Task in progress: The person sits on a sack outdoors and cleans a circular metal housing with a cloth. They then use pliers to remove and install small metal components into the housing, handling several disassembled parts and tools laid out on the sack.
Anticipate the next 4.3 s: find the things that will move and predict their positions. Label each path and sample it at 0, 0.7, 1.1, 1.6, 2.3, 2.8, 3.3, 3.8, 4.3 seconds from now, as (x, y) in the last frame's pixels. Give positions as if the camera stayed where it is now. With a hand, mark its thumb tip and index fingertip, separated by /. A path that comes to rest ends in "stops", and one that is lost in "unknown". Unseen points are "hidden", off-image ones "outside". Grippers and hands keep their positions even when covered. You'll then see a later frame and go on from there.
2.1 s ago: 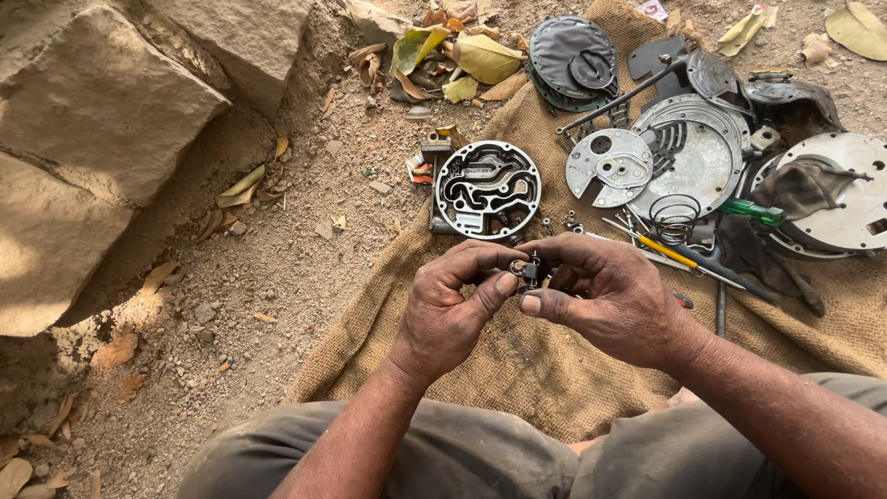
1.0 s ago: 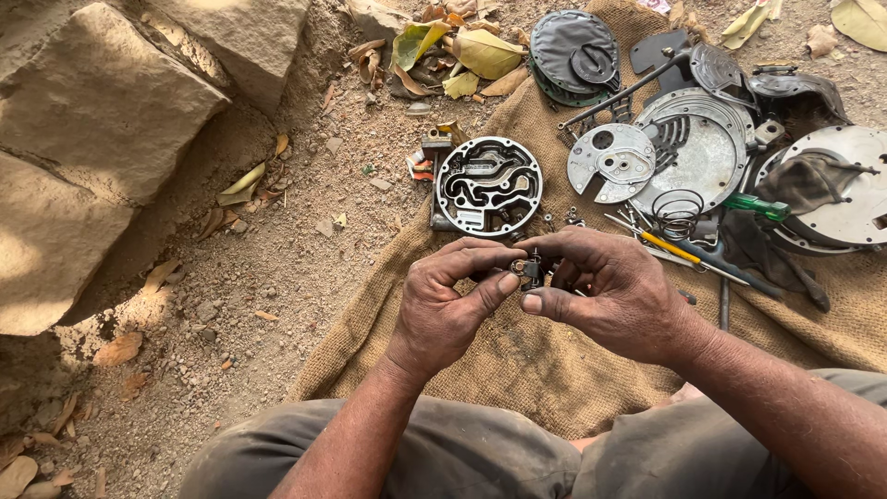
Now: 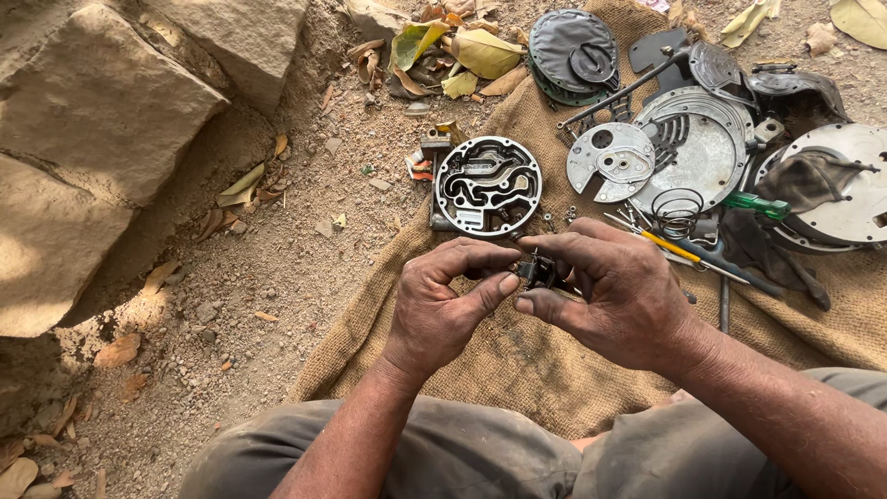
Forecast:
small dark metal valve component: (535, 270) (523, 262) (519, 270) (522, 278) (524, 279) (522, 269) (529, 264) (544, 257) (551, 249)
left hand: (517, 280)/(516, 257) (498, 257)/(499, 272) (498, 258)/(505, 274) (503, 262)/(517, 287) (517, 271)/(510, 288) (511, 255)/(512, 254) (504, 258)/(512, 239) (500, 344)/(489, 325) (502, 428)/(431, 335)
right hand: (519, 310)/(524, 246) (537, 296)/(522, 235) (538, 287)/(528, 251) (550, 261)/(533, 253) (541, 287)/(530, 266) (533, 286)/(512, 264) (535, 292)/(529, 264) (537, 281)/(557, 255) (548, 274)/(568, 247)

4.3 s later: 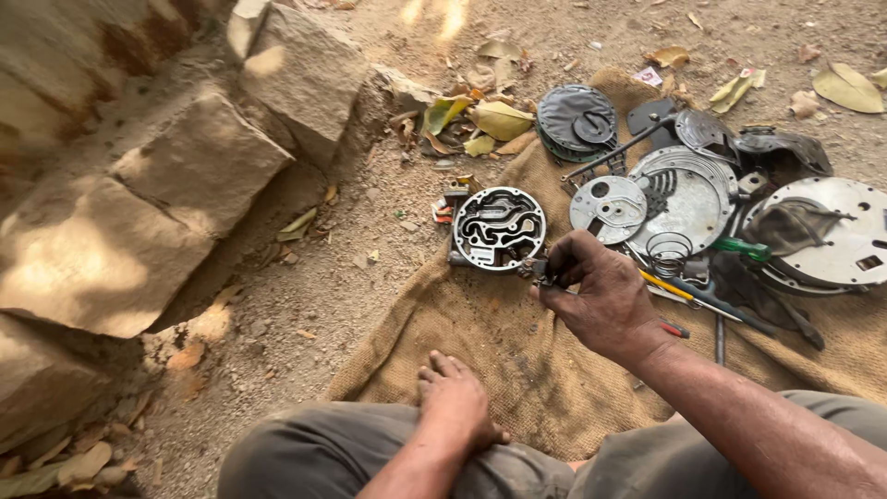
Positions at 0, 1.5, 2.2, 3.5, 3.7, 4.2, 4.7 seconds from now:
small dark metal valve component: (538, 272) (521, 281) (539, 286) (479, 280) (469, 283) (487, 257) (449, 264)
left hand: (504, 439)/(446, 353) (505, 429)/(456, 353) (490, 357)/(471, 349) (468, 255)/(467, 283) (462, 249)/(466, 286) (469, 262)/(477, 263) (444, 253)/(453, 258)
right hand: (535, 292)/(551, 271) (502, 304)/(531, 277) (526, 302)/(545, 285) (470, 292)/(482, 279) (471, 294)/(480, 285) (482, 279)/(498, 266) (556, 300)/(576, 268)

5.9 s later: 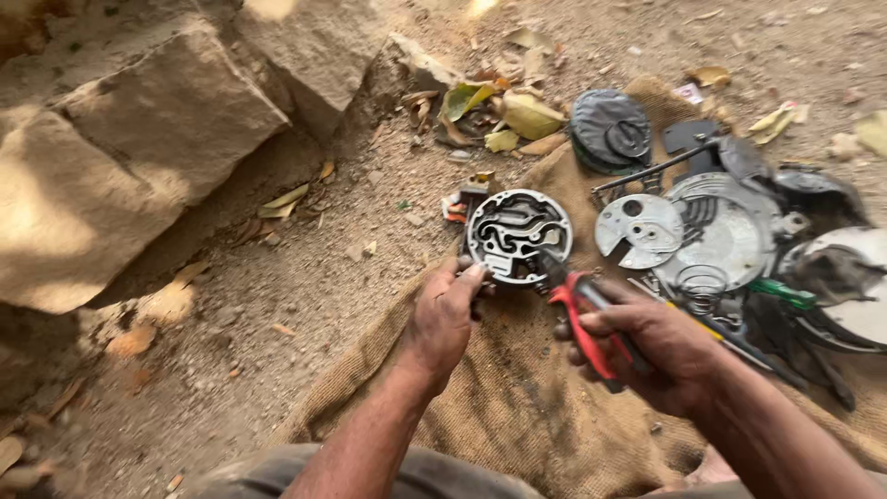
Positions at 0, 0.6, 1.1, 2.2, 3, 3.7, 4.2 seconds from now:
small dark metal valve component: (478, 281) (495, 291) (463, 281) (476, 277) stops
red and black handled pliers: (577, 305) (638, 275) (589, 276) (570, 290) (564, 301) (558, 319) (559, 313)
left hand: (478, 263)/(495, 271) (516, 291)/(512, 270) (484, 288)/(482, 282) (487, 287)/(483, 288) (486, 296)/(480, 293) (484, 294)/(484, 284) (482, 280)/(490, 273)
right hand: (586, 316)/(567, 294) (612, 354)/(608, 326) (639, 318)/(594, 286) (615, 318)/(603, 295) (606, 329)/(590, 311) (577, 347)/(565, 330) (578, 335)/(569, 320)

